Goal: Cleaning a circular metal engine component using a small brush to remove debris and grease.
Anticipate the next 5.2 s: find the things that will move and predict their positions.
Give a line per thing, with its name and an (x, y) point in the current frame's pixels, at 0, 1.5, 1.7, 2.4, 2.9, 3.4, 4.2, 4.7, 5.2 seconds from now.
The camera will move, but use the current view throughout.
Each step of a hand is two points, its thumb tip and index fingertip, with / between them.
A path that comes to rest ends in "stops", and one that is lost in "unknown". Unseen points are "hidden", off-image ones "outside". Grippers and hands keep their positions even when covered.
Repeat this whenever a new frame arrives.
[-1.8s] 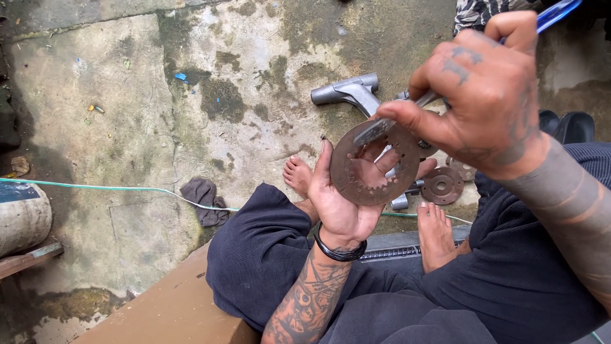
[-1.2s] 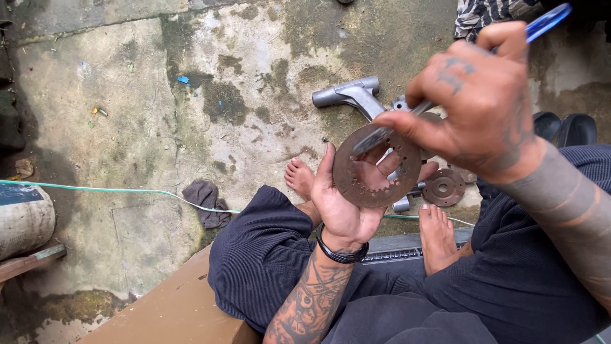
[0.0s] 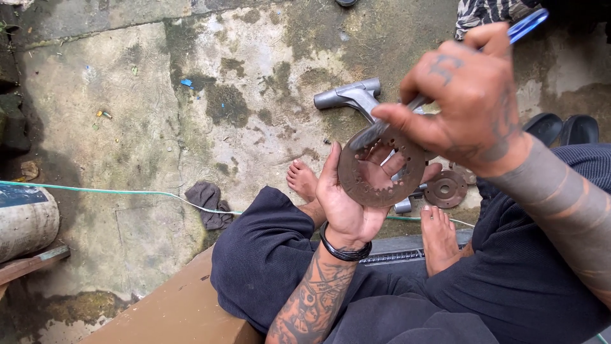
blue-handled toothbrush: (416, 103) (419, 86) (395, 127) (415, 89) (416, 95) (419, 94) (416, 98) (424, 88) (429, 90)
left hand: (333, 144)/(382, 129) (335, 139)/(392, 117) (336, 142)/(379, 127) (333, 142)/(389, 120) (333, 142)/(382, 127) (334, 143)/(386, 126) (335, 143)/(385, 129) (335, 141)/(392, 121) (334, 142)/(390, 123)
right hand: (369, 110)/(411, 104) (376, 96)/(407, 87) (354, 144)/(386, 126) (371, 101)/(405, 90) (372, 106)/(409, 95) (375, 105)/(410, 94) (371, 108)/(407, 99) (377, 96)/(411, 89) (380, 101)/(423, 89)

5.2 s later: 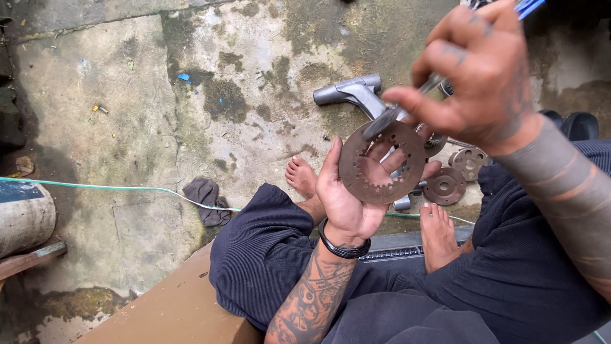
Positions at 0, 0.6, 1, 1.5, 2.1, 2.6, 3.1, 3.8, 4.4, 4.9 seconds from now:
rusty toothed metal clutch plate: (382, 162) (390, 169) (416, 199) (423, 212) (408, 207) (406, 172) (401, 123) (387, 126) (396, 136) (397, 138)
blue-handled toothbrush: (430, 84) (441, 79) (476, 145) (576, 118) (516, 197) (499, 174) (497, 128) (458, 110) (480, 118) (503, 89)
left hand: (333, 137)/(390, 118) (347, 140)/(403, 119) (388, 150)/(446, 162) (398, 162)/(464, 178) (395, 197)/(435, 158) (397, 165)/(408, 124) (391, 107)/(395, 80) (367, 127)/(368, 106) (378, 132)/(381, 113) (380, 135)/(382, 116)
right hand: (379, 95)/(423, 83) (390, 80)/(439, 73) (427, 161)/(466, 137) (538, 95)/(594, 95) (465, 206)/(513, 190) (469, 189)/(496, 167) (471, 139)/(489, 125) (438, 123)/(446, 113) (456, 133)/(465, 122) (475, 97)/(492, 91)

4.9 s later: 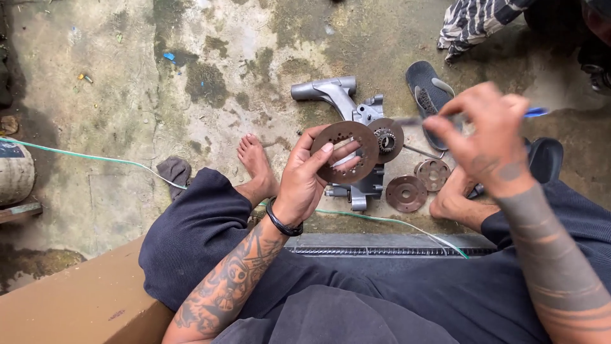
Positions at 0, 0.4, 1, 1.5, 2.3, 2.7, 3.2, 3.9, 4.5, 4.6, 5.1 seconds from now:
rusty toothed metal clutch plate: (345, 153) (352, 164) (338, 154) (351, 167) (359, 176) (355, 171) (378, 164) (430, 104) (363, 174) (385, 149) (378, 154)
blue-handled toothbrush: (451, 118) (447, 132) (463, 108) (426, 142) (450, 128) (404, 164) (440, 145) (493, 100) (405, 160) (433, 131) (426, 134)
left hand: (326, 148)/(334, 130) (337, 158)/(343, 140) (322, 149)/(328, 129) (336, 161)/(344, 142) (343, 167)/(350, 147) (339, 160)/(345, 141) (317, 148)/(355, 138) (306, 141)/(353, 131) (334, 151)/(358, 140) (337, 152)/(353, 137) (348, 163)/(357, 148)
right hand: (423, 123)/(441, 119) (417, 140)/(437, 129) (434, 113)/(451, 108) (400, 149)/(416, 139) (421, 135)/(435, 126) (380, 181)/(379, 163) (406, 161)/(400, 164) (453, 107)/(456, 116) (378, 166)/(380, 165) (403, 135)/(407, 132) (400, 145)/(403, 143)

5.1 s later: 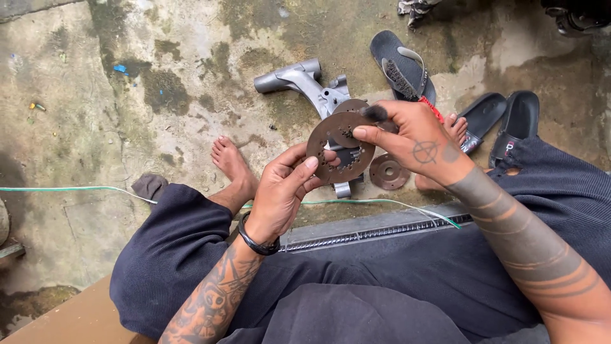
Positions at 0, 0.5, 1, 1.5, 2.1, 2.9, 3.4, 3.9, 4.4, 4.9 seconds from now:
rusty toothed metal clutch plate: (341, 147) (300, 122) (310, 129) (314, 139) (319, 149) (331, 159) (327, 145) (269, 110) (279, 112) (288, 114)
blue-handled toothbrush: (384, 119) (389, 117) (388, 128) (374, 139) (387, 120) (367, 111) (343, 113) (326, 125) (347, 111) (340, 138)
left hand: (312, 161)/(320, 144) (275, 150)/(278, 129) (285, 156)/(286, 135) (284, 156)/(291, 135) (280, 154)/(296, 134) (296, 160)/(312, 138) (288, 157)/(303, 131) (249, 144)/(243, 113) (253, 152)/(254, 118) (257, 153)/(260, 119)
right hand: (360, 135)/(363, 131) (386, 117)/(390, 111) (396, 123)/(387, 119) (367, 148)/(363, 138) (384, 124)/(384, 117) (355, 122)/(359, 113) (332, 123)/(332, 116) (318, 127)/(318, 121) (339, 114)/(341, 111) (336, 152)/(332, 140)

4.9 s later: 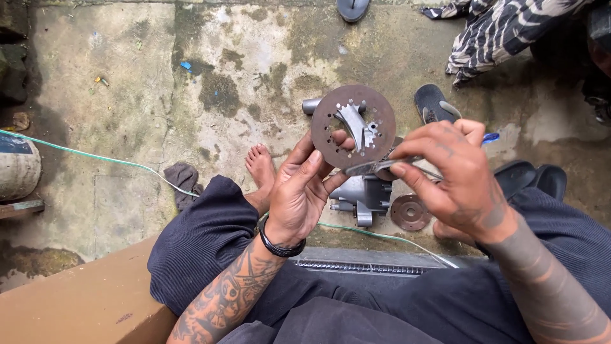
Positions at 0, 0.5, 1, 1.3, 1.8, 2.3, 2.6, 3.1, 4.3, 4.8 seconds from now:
rusty toothed metal clutch plate: (353, 127) (361, 135) (370, 149) (377, 159) (386, 173) (385, 164) (380, 155) (335, 121) (354, 128) (358, 130)
blue-handled toothbrush: (403, 160) (447, 119) (440, 132) (440, 122) (408, 135) (397, 148) (397, 145) (396, 148) (415, 136) (424, 143)
left hand: (316, 157)/(324, 126) (320, 161)/(329, 131) (326, 165)/(340, 137) (334, 165)/(349, 141) (346, 175)/(363, 153) (349, 172)/(360, 148) (349, 169)/(355, 141) (312, 146)/(306, 117) (320, 156)/(325, 125) (324, 158)/(330, 127)
right hand: (396, 172)/(394, 160) (442, 128)/(446, 119) (429, 140)/(432, 134) (430, 127)/(431, 123) (397, 144)/(397, 138) (383, 149)/(384, 146) (383, 146)/(385, 142) (393, 148)/(389, 146) (416, 138)/(417, 133) (413, 152)/(414, 140)

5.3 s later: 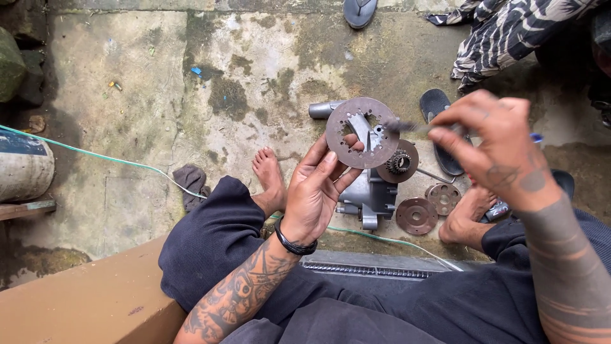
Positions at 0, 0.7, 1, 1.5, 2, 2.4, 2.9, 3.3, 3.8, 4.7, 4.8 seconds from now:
blue-handled toothbrush: (444, 130) (458, 125) (429, 143) (425, 152) (422, 155) (452, 127) (447, 133) (437, 144) (435, 147) stops
right hand: (429, 135)/(433, 127) (439, 132)/(446, 122) (415, 151)/(416, 140) (414, 164)/(411, 153) (411, 165)/(408, 154) (437, 131)/(439, 123) (433, 136)/(435, 128) (420, 152)/(422, 141) (419, 154)/(420, 145) stops

